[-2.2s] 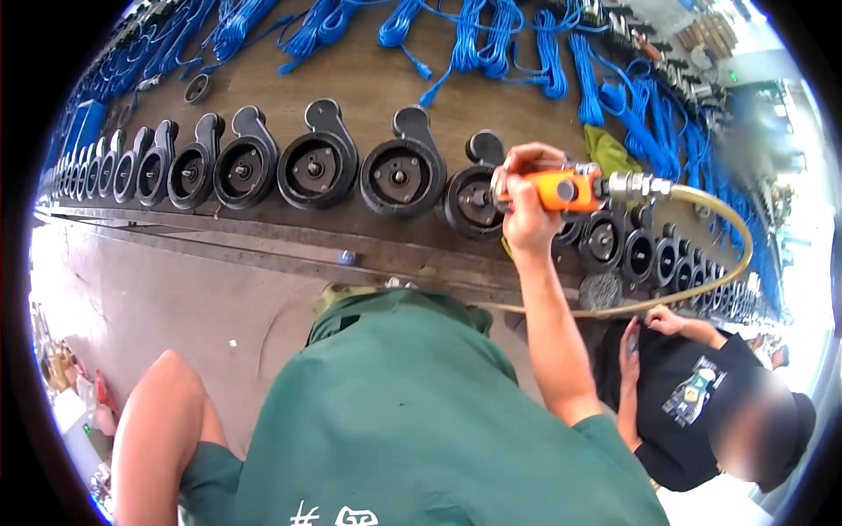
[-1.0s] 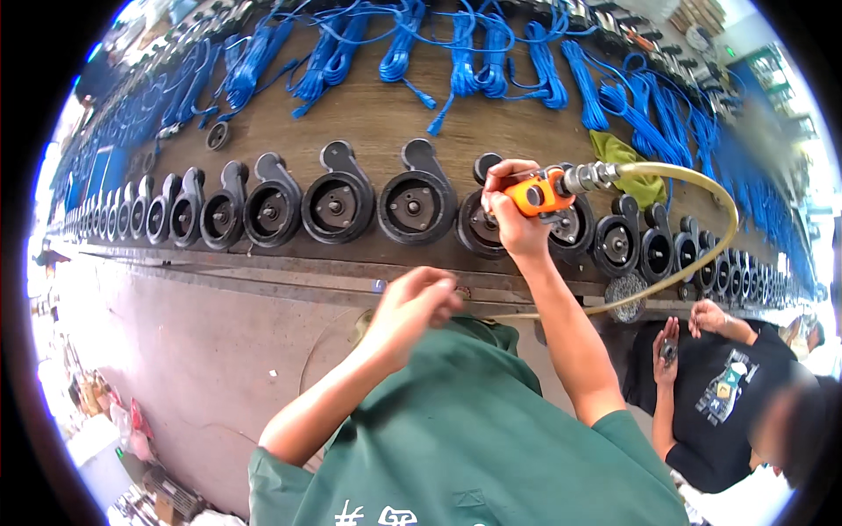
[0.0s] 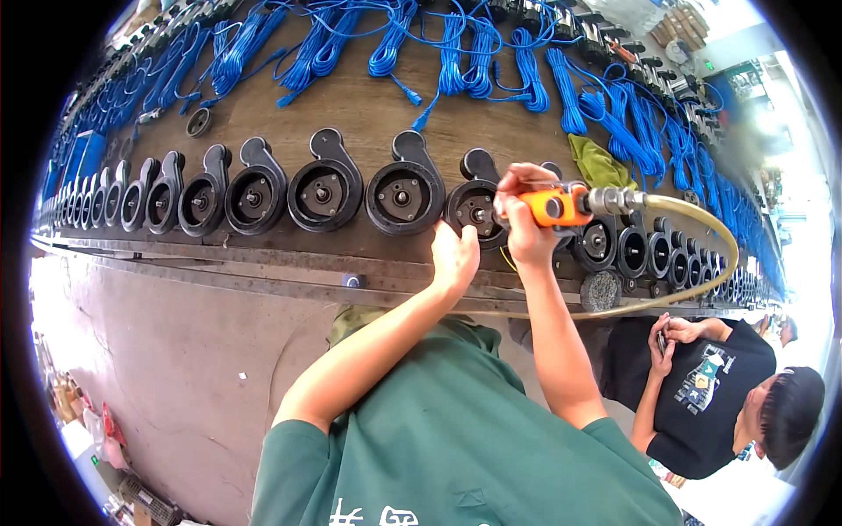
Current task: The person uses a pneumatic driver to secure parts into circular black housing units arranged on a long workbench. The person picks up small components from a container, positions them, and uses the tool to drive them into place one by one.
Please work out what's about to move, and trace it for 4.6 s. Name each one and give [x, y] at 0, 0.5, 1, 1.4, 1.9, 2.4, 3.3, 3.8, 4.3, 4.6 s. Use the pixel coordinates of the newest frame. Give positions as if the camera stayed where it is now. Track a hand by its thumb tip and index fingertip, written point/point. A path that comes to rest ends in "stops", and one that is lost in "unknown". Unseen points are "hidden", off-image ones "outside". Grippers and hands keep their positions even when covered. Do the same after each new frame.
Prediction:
orange pneumatic driver with air hose: [556, 206] [561, 224] [544, 233] [608, 266] [639, 275] [639, 237] [628, 213] [627, 204] stops
left hand: [467, 229]/[450, 215] [465, 229]/[450, 223] [467, 230]/[453, 223] [482, 266]/[481, 264] [529, 220]/[536, 197] [533, 237]/[532, 202] [523, 230]/[521, 214] stops
right hand: [506, 196]/[511, 169] [523, 213]/[528, 194] [502, 221]/[507, 209] [566, 235]/[583, 214] [614, 252]/[628, 236] [612, 221]/[621, 203] [598, 196]/[608, 183] [596, 187]/[607, 175] [599, 189]/[609, 177] [593, 191]/[602, 178]

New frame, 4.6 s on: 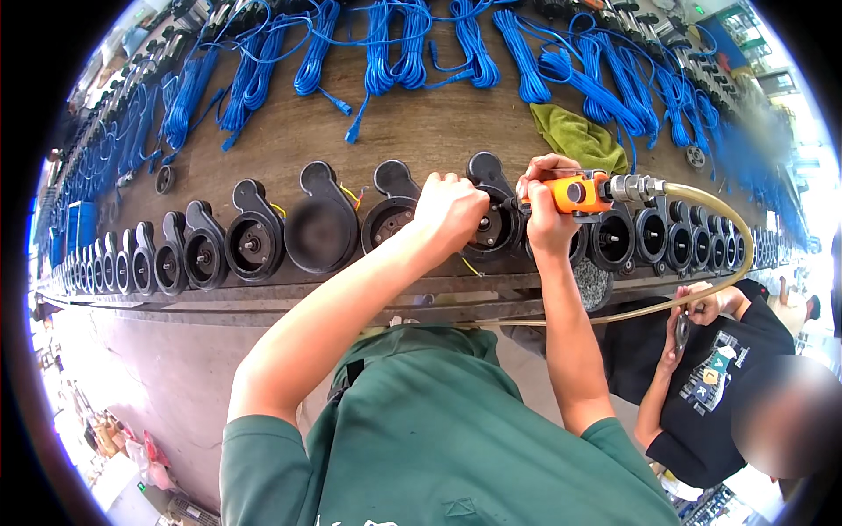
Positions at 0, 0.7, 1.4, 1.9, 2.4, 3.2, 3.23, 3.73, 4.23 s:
orange pneumatic driver with air hose: [576, 195] [579, 195] [574, 190] [572, 192] [557, 180] [581, 232] [582, 232] [579, 231] [568, 234]
left hand: [466, 232]/[465, 215] [466, 230]/[467, 216] [466, 230]/[465, 217] [466, 232]/[464, 219] [468, 230]/[465, 218] [472, 215]/[473, 216] stops
right hand: [533, 182]/[542, 163] [536, 181]/[545, 161] [527, 178]/[539, 160] [524, 178]/[535, 162] [511, 172]/[520, 157] [534, 216]/[545, 198] [534, 216]/[545, 198] [532, 216]/[543, 198] [523, 220]/[531, 202]

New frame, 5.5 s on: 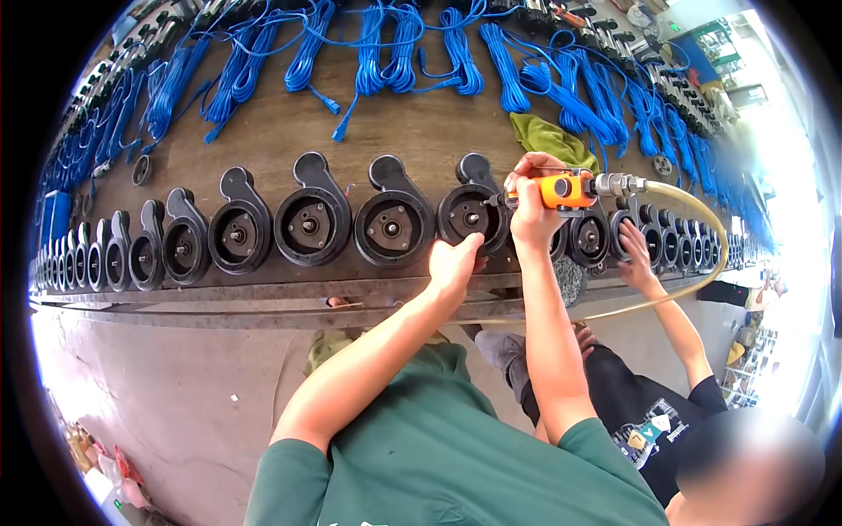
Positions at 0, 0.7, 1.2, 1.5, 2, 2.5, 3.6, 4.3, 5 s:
orange pneumatic driver with air hose: [563, 191] [545, 181] [542, 175] [523, 176] [538, 177] [535, 188] [513, 195] [595, 236] [609, 274]
left hand: [481, 232]/[479, 245] [477, 236]/[470, 234] [486, 267]/[459, 261] [641, 156]/[612, 146] [647, 144]/[625, 157] [662, 170]/[638, 178] [623, 175]/[597, 165] [445, 228]/[459, 241] [465, 236]/[474, 246]
right hand: [524, 177]/[529, 157] [500, 171]/[509, 158] [498, 181]/[497, 160] [486, 193]/[481, 165] [509, 191]/[507, 173] [502, 194]/[496, 167] [484, 203]/[480, 181] [549, 231]/[552, 204] [570, 270]/[573, 242]

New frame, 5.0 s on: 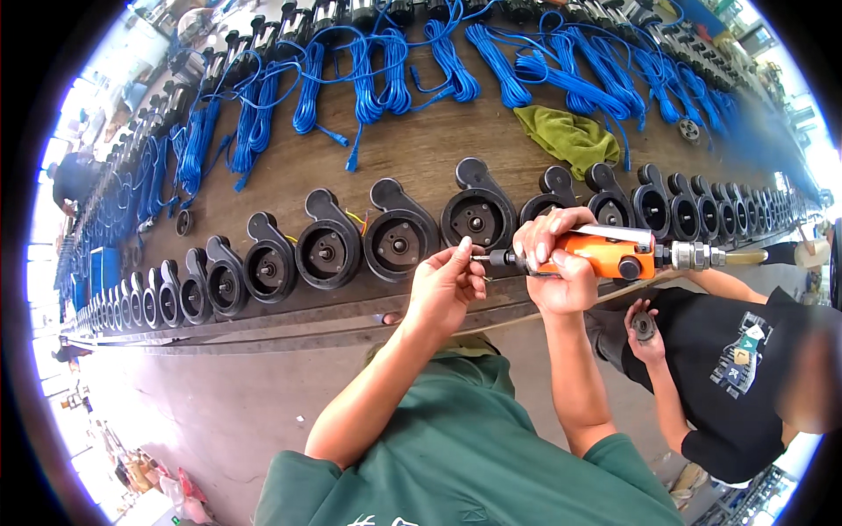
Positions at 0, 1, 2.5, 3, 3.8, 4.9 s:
orange pneumatic driver with air hose: [606, 255] [528, 199] [592, 199] [563, 188] [555, 197] [486, 173]
left hand: [465, 240]/[478, 249] [456, 244]/[457, 223] [471, 238]/[464, 231] [465, 230]/[461, 219] [456, 226]/[451, 216] [473, 289]/[457, 296]
right hand: [561, 258]/[558, 227] [483, 198]/[483, 181] [518, 205]/[517, 182] [494, 197]/[490, 171] [501, 194]/[500, 165] [447, 194]/[448, 175]

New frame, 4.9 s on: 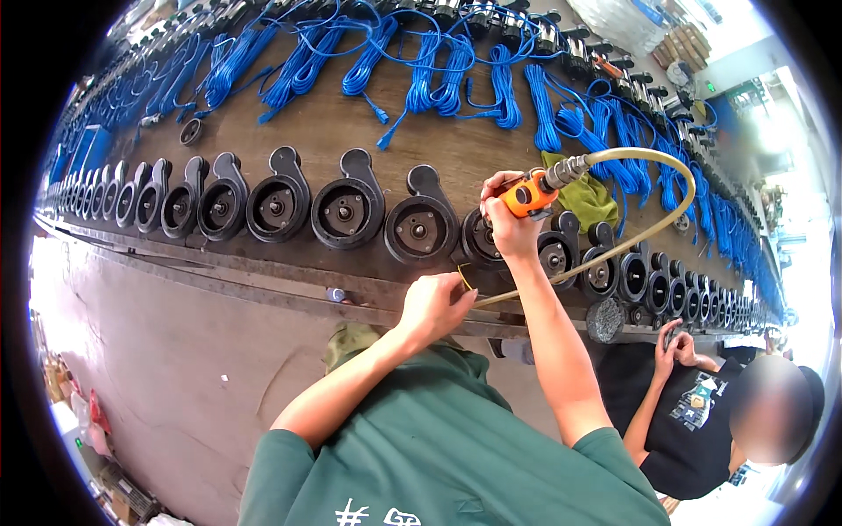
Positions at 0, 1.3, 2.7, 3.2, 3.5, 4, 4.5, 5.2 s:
orange pneumatic driver with air hose: [529, 195] [591, 341] [671, 329] [644, 316] [644, 316] [647, 304] [628, 281] [632, 257]
left hand: [474, 292]/[457, 295] [370, 349]/[367, 441] [691, 502]/[638, 494] [548, 266]/[566, 246] [535, 273]/[553, 256] [534, 270]/[553, 244] [530, 269]/[538, 251] [532, 268]/[535, 252]
right hand: [487, 199]/[495, 184] [565, 314]/[583, 291] [650, 311]/[662, 294] [626, 295]/[638, 284] [624, 293]/[637, 283] [629, 283]/[639, 269] [604, 259]/[618, 248] [605, 237]/[619, 229]

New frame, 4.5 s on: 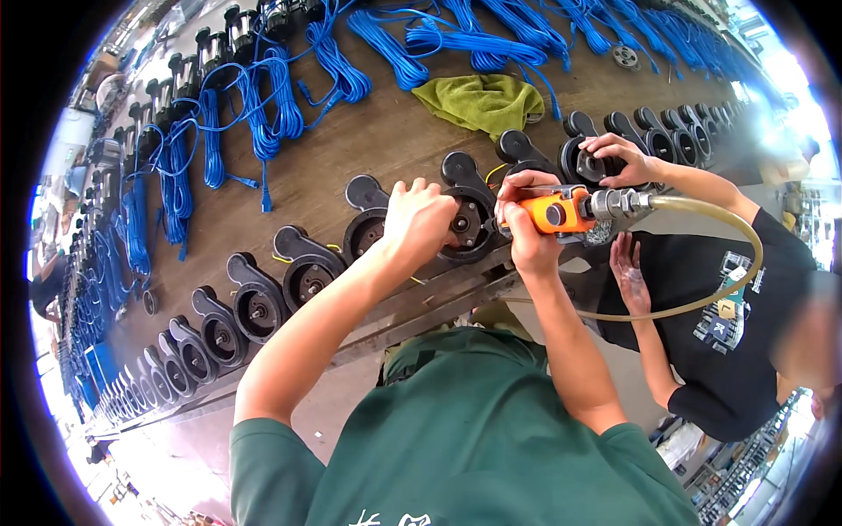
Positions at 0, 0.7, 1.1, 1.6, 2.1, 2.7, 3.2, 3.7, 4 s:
orange pneumatic driver with air hose: [555, 212] [546, 176] [531, 172] [528, 166] [510, 164] [504, 161] [526, 173] [544, 207] [543, 207]
right hand: [506, 202]/[518, 178] [495, 171]/[506, 151] [482, 173]/[489, 157] [476, 170]/[482, 156] [466, 172]/[467, 160] [464, 172]/[465, 158] [475, 179]/[478, 159] [490, 210]/[495, 190] [490, 210]/[495, 190]

